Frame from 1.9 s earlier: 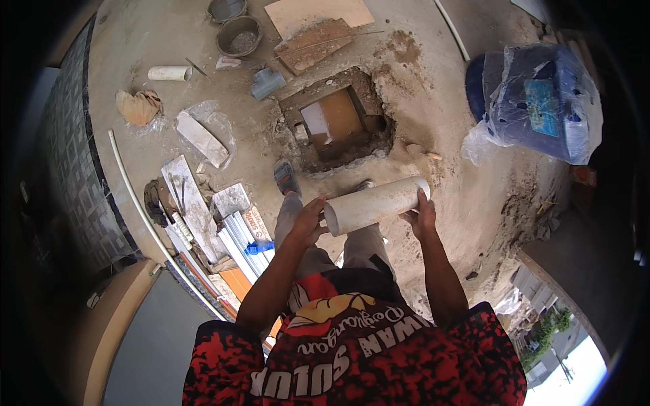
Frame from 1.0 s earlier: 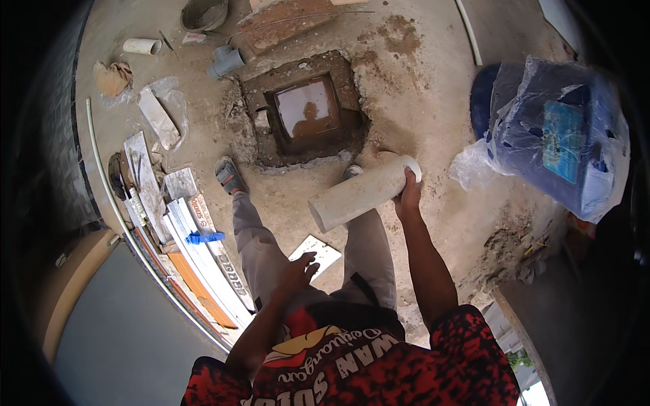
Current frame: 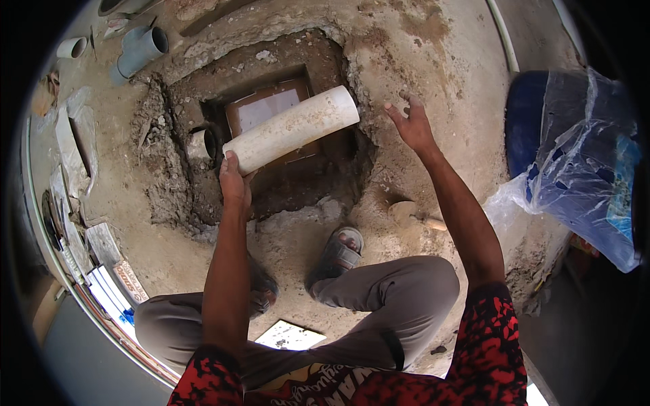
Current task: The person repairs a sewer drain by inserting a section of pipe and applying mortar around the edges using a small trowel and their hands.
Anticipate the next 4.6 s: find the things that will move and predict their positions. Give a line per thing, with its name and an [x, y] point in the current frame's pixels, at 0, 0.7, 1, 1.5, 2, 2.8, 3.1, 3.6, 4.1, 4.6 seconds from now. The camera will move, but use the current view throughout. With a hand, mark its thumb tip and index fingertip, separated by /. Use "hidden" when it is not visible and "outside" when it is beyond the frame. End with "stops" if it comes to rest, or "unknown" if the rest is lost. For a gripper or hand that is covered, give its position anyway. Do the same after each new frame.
stained white PVC pipe section: [290, 130] [296, 159] [287, 150] [251, 123] [205, 139] [187, 155] [191, 146] [191, 151] [196, 153] [198, 155]
small wooden-handled trowel: [416, 215] [416, 215] [416, 215] [416, 215] [341, 143] [334, 150] [338, 146] [336, 143] [339, 143] [330, 141]
left hand: [228, 149]/[238, 145] [256, 157]/[257, 160] [247, 145]/[251, 147] [212, 92]/[211, 101] [177, 108]/[173, 116] [169, 128]/[164, 137] [173, 123]/[169, 127] [176, 127]/[172, 128] [179, 130]/[174, 135] [184, 134]/[179, 135]
right hand: [385, 106]/[405, 92] [371, 118]/[393, 87] [384, 108]/[395, 87] [427, 232]/[432, 222] [361, 168]/[361, 159] [330, 168]/[334, 166] [331, 167]/[336, 164] [333, 167]/[337, 165] [331, 164]/[333, 161] [329, 164]/[329, 158]

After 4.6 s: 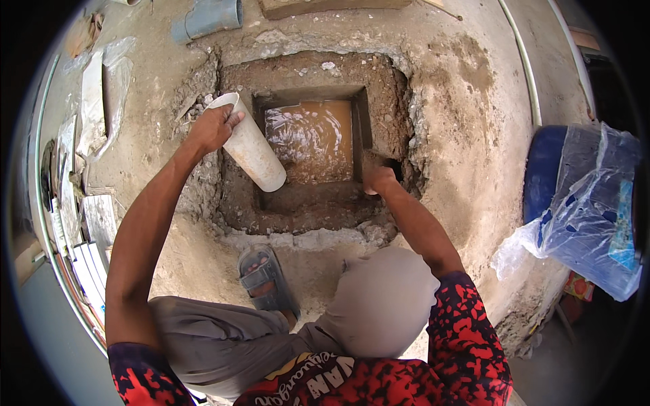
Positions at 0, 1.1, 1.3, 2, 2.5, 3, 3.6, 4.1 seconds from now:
stained white PVC pipe section: [251, 145] [244, 144] [265, 145] [251, 147] [256, 144] [247, 146] [157, 151] [133, 209]
small wooden-handled trowel: [376, 165] [376, 168] [389, 171] [376, 166] [381, 168] [377, 165] [372, 173] [376, 177]
left hand: [244, 116]/[233, 118] [243, 115]/[231, 117] [262, 115]/[251, 115] [248, 120]/[237, 122] [251, 114]/[243, 118] [240, 117]/[231, 120] [105, 178]/[114, 185] [155, 241]/[135, 235]
right hand: [373, 187]/[372, 182] [372, 186]/[371, 185] [380, 187]/[381, 185] [364, 190]/[364, 188] [371, 189]/[373, 190] [369, 186]/[367, 182] [367, 167]/[363, 162] [374, 174]/[368, 171]

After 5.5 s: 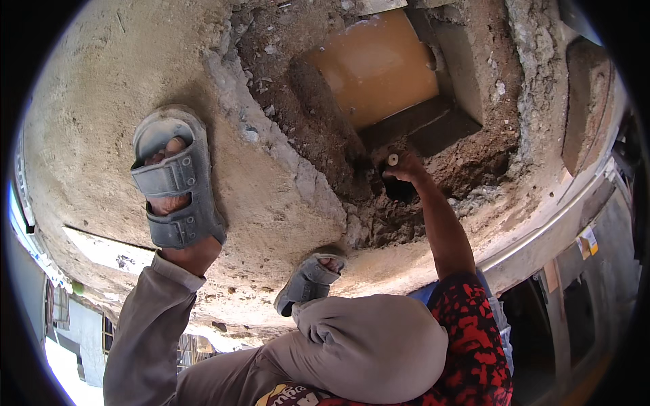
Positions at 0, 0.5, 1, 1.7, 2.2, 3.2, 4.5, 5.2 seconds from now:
small wooden-handled trowel: [392, 164] [394, 161] [417, 152] [401, 168] [390, 155] [395, 149] [392, 161] [383, 178]
left hand: [209, 188]/[180, 152] [192, 165]/[157, 122] unknown
right hand: [382, 161]/[384, 149] [381, 152]/[386, 146] [402, 163]/[410, 153] [392, 173]/[395, 163] [387, 162]/[387, 151] [391, 152]/[394, 146] [385, 155]/[386, 150] [372, 176]/[373, 173]

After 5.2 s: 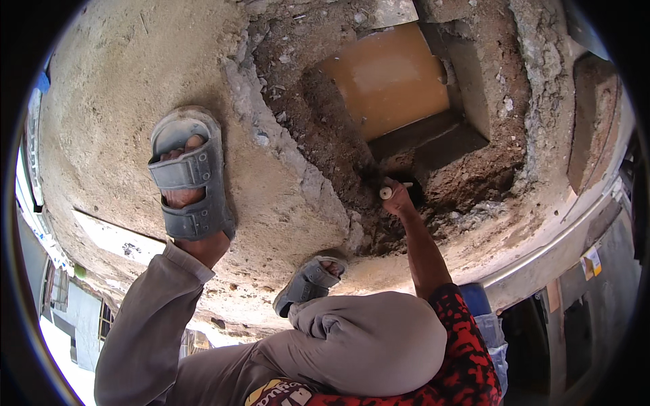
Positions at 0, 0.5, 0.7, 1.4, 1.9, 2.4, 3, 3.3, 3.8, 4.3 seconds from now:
small wooden-handled trowel: [393, 189] [426, 170] [413, 180] [468, 310] [432, 293] stops
right hand: [383, 186]/[384, 184] [404, 165]/[416, 164] [390, 179]/[400, 175] [460, 257]/[467, 260] [442, 273]/[454, 273] [496, 266]/[512, 226] unknown

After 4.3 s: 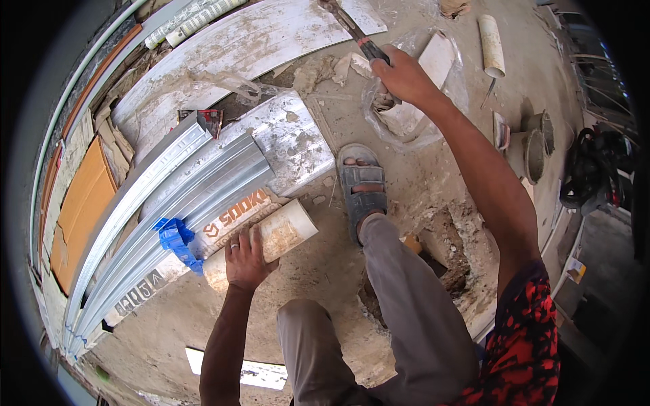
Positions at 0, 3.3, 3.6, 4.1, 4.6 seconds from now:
dark-handled hammer: [355, 33] [415, 306] [410, 307] [413, 307] [414, 303]
left hand: [274, 259]/[254, 225] [353, 246]/[360, 217] [343, 247]/[350, 217] unknown
right hand: [373, 69]/[376, 66] [413, 308]/[412, 306] stops

